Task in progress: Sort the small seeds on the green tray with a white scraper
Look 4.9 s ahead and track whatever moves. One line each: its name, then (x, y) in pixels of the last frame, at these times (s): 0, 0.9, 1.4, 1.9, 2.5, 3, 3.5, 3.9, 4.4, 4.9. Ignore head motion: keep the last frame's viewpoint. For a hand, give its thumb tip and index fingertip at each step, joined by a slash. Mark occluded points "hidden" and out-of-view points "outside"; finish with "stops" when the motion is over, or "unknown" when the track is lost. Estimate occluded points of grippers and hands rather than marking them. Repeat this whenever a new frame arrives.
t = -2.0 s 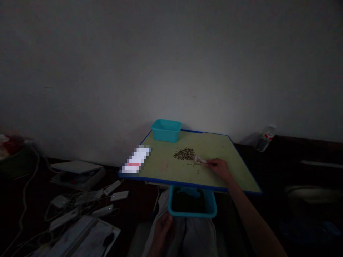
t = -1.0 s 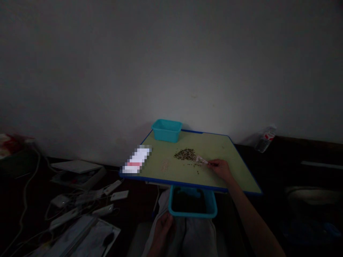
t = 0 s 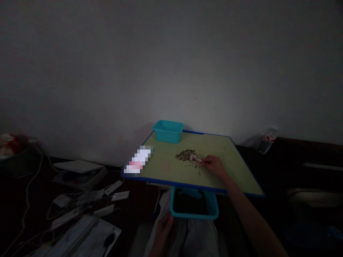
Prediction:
small white scraper: (196, 158) (204, 165) (203, 171) (198, 180) (205, 164) (195, 161) (196, 168) (196, 178) (195, 167) (189, 167)
right hand: (202, 163)/(200, 163) (211, 171)/(208, 171) (210, 177)/(208, 178) (206, 186)/(204, 187) (210, 170)/(209, 169) (201, 167)/(199, 166) (203, 173)/(201, 173) (203, 183)/(202, 184) (202, 172)/(200, 172) (196, 172)/(195, 172)

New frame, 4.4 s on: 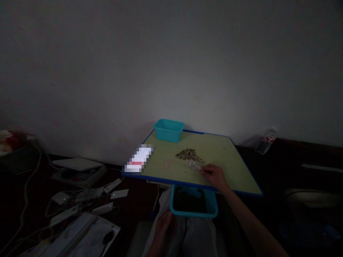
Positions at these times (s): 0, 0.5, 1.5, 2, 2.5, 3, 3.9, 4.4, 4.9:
small white scraper: (195, 166) (189, 166) (181, 171) (190, 176) (196, 172) (206, 153) (202, 156) (200, 157) (199, 157)
left hand: (171, 212)/(174, 225) (171, 212)/(172, 223) (173, 212)/(175, 223) (173, 209)/(176, 222) (174, 207)/(175, 222) (177, 215)/(178, 227) (181, 219)/(179, 226) (179, 217)/(177, 227) (179, 216)/(176, 227)
right hand: (202, 171)/(200, 171) (196, 171)/(195, 171) (188, 174)/(186, 173) (197, 178)/(195, 178) (203, 176)/(202, 177) (210, 159)/(209, 158) (207, 161)/(206, 160) stops

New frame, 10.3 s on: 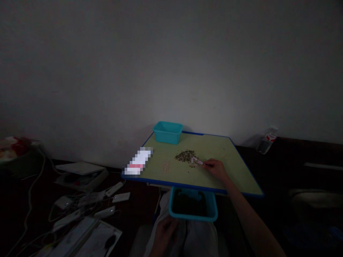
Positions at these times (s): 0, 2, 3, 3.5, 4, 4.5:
small white scraper: (197, 161) (195, 164) (191, 167) (188, 168) (189, 172) (189, 176)
right hand: (204, 166)/(202, 164) (201, 169)/(199, 168) (199, 173)/(196, 171) (196, 172)/(193, 172) (197, 177)/(195, 177) (197, 181)/(195, 182)

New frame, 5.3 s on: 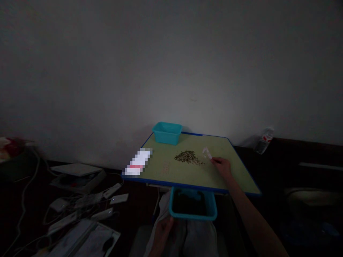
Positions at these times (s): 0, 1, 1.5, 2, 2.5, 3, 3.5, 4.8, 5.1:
small white scraper: (207, 153) (204, 161) (204, 159) (204, 159) (204, 160) stops

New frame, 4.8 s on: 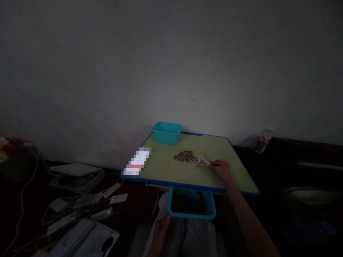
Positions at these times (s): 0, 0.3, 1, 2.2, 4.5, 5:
small white scraper: (204, 161) (204, 161) (200, 168) (208, 163) (199, 159) (200, 161)
right hand: (211, 165)/(209, 165) (211, 166)/(209, 165) (207, 173)/(206, 173) (215, 168)/(213, 168) (206, 165)/(204, 164) (206, 166)/(204, 165)

